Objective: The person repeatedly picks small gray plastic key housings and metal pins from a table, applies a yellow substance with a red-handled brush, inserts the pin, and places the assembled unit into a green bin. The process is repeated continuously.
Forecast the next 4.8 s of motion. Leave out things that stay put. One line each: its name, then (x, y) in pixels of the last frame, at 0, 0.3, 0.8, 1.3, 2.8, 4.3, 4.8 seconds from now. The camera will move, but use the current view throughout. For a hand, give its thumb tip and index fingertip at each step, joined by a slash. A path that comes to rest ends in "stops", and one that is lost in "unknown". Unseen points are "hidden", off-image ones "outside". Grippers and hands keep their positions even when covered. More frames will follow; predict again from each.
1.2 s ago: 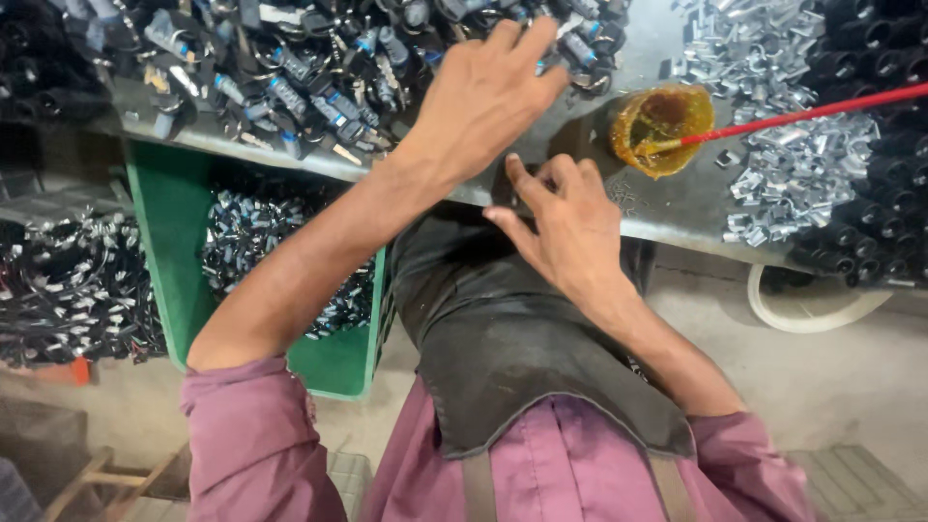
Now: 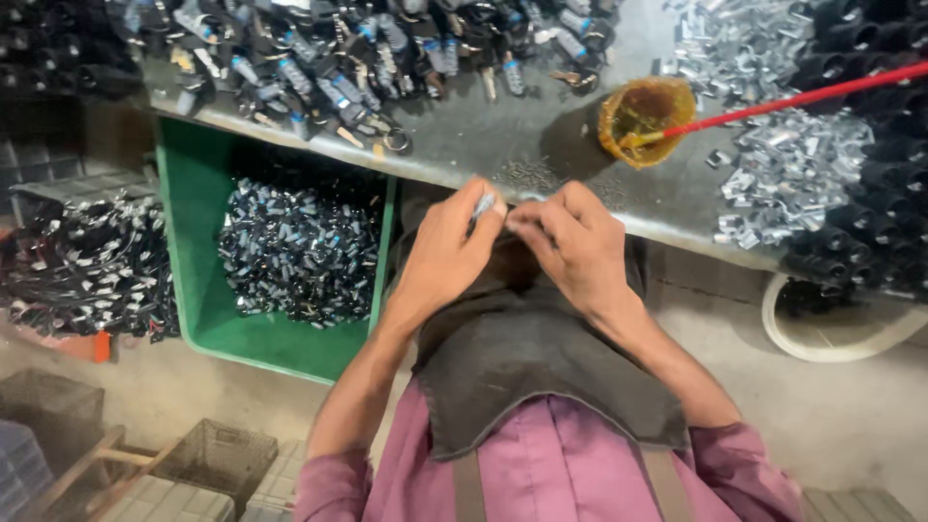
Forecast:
gray plastic key housing: (486, 204) (468, 161) (506, 223) (519, 228) (509, 231) (471, 230) (527, 221)
left hand: (497, 207)/(492, 211) (477, 164)/(473, 149) (496, 236)/(507, 222) (508, 240)/(521, 226) (485, 222)/(529, 200) (468, 200)/(501, 190) (514, 230)/(523, 212)
right hand: (516, 224)/(521, 213) (518, 201)/(523, 193) (513, 241)/(528, 231) (531, 244)/(546, 235) (661, 231)/(664, 208) (554, 247)/(563, 237) (544, 238)/(556, 226)

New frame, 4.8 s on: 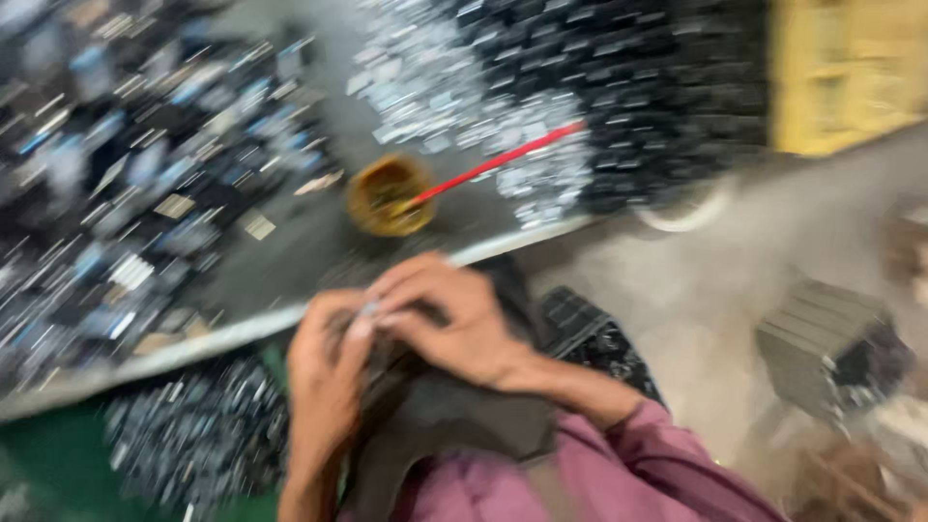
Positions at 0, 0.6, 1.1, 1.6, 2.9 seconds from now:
gray plastic key housing: (368, 310) (388, 310) (392, 314) (398, 315) (418, 331)
left hand: (366, 320)/(366, 299) (370, 325)/(389, 304) (377, 328)/(393, 305) (379, 328)/(398, 306) (397, 328)/(425, 312)
right hand: (388, 319)/(389, 305) (407, 320)/(411, 309) (410, 321)/(420, 308) (417, 324)/(427, 312) (436, 342)/(448, 291)

